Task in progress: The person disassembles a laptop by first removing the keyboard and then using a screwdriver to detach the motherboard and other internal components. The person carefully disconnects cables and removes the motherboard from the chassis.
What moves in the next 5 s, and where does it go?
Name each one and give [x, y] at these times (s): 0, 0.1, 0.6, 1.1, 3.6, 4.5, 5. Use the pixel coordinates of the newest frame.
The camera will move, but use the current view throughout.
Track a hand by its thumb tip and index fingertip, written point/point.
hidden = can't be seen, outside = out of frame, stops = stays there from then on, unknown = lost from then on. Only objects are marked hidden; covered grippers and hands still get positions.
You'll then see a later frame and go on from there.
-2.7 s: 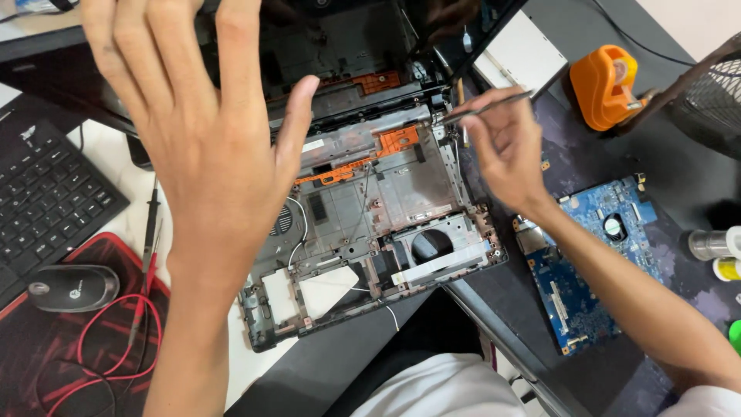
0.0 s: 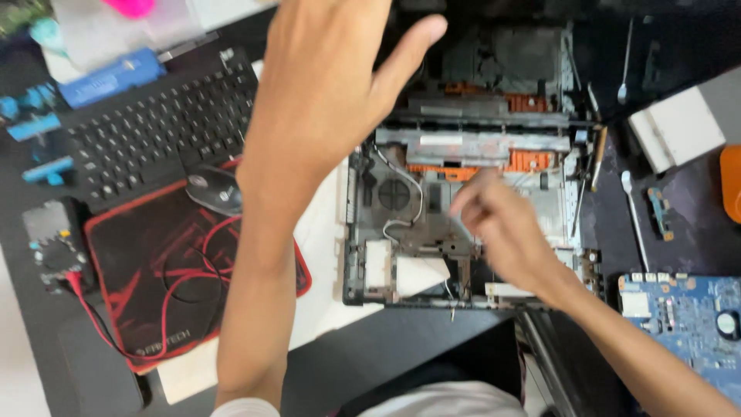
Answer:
black Acer laptop screen: hidden [545, 35] [553, 35] [555, 33] [532, 59] [536, 44] [533, 44]
metal tweezers: [465, 229] [403, 229] [392, 201] [417, 172] [446, 190] [453, 153] [476, 162]
thin white cable: [394, 226] [394, 226] [394, 226] [412, 214] [395, 262] [437, 240] [444, 230]
right hand: [472, 217]/[462, 215] [428, 243]/[406, 225] [403, 218]/[396, 211] [405, 188]/[400, 200] [437, 206]/[438, 189] [445, 166]/[445, 157] [465, 185]/[465, 169]

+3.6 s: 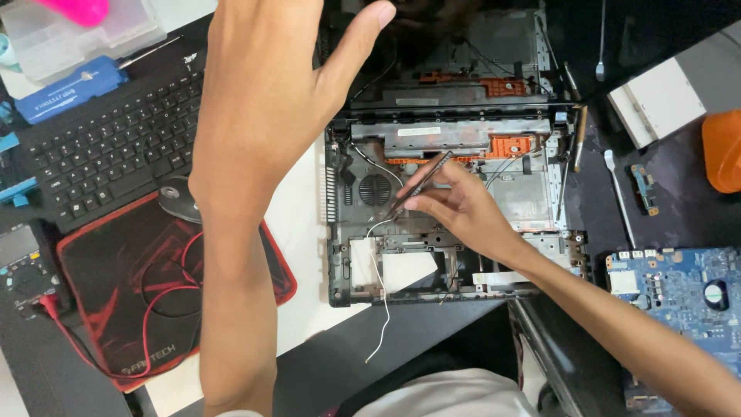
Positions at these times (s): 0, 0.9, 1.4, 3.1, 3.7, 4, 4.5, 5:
black Acer laptop screen: [486, 49] [488, 33] [485, 33] [458, 49] [469, 24] [472, 20] [488, 15] [534, 50]
metal tweezers: [419, 185] [425, 147] [447, 155] [416, 176] [425, 172] [406, 158] [445, 164] outside
thin white cable: [376, 261] [417, 235] [421, 226] [453, 239] [390, 227] [381, 134] [382, 236] [397, 253]
left hand: [375, 25]/outside [372, 12]/outside [369, 16]/outside [387, 25]/outside [372, 4]/outside [367, 1]/outside outside [362, 15]/outside
right hand: [412, 202]/[411, 185] [417, 161]/[416, 152] [437, 179]/[436, 163] [399, 173]/[389, 164] [403, 163]/[395, 157] [412, 168]/[396, 161] [420, 174]/[432, 159] outside

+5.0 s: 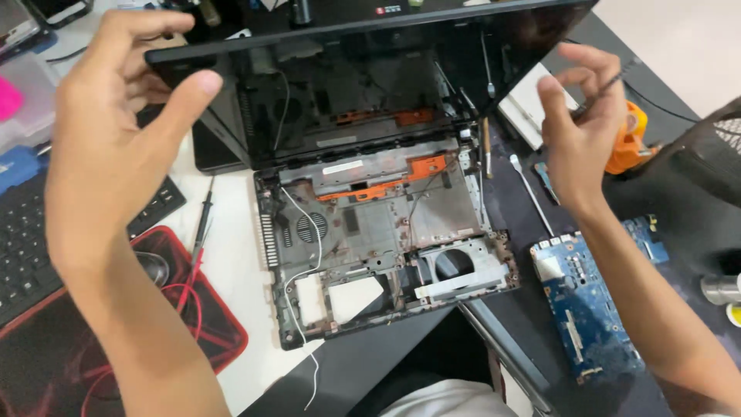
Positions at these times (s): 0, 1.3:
black Acer laptop screen: [370, 83] [396, 140]
metal tweezers: [602, 89] [640, 113]
thin white cable: [301, 275] [305, 338]
thin black cable: [413, 208] [466, 346]
left hand: [215, 80]/[187, 25] [216, 171]/[228, 150]
right hand: [552, 79]/[572, 60] [585, 128]/[586, 126]

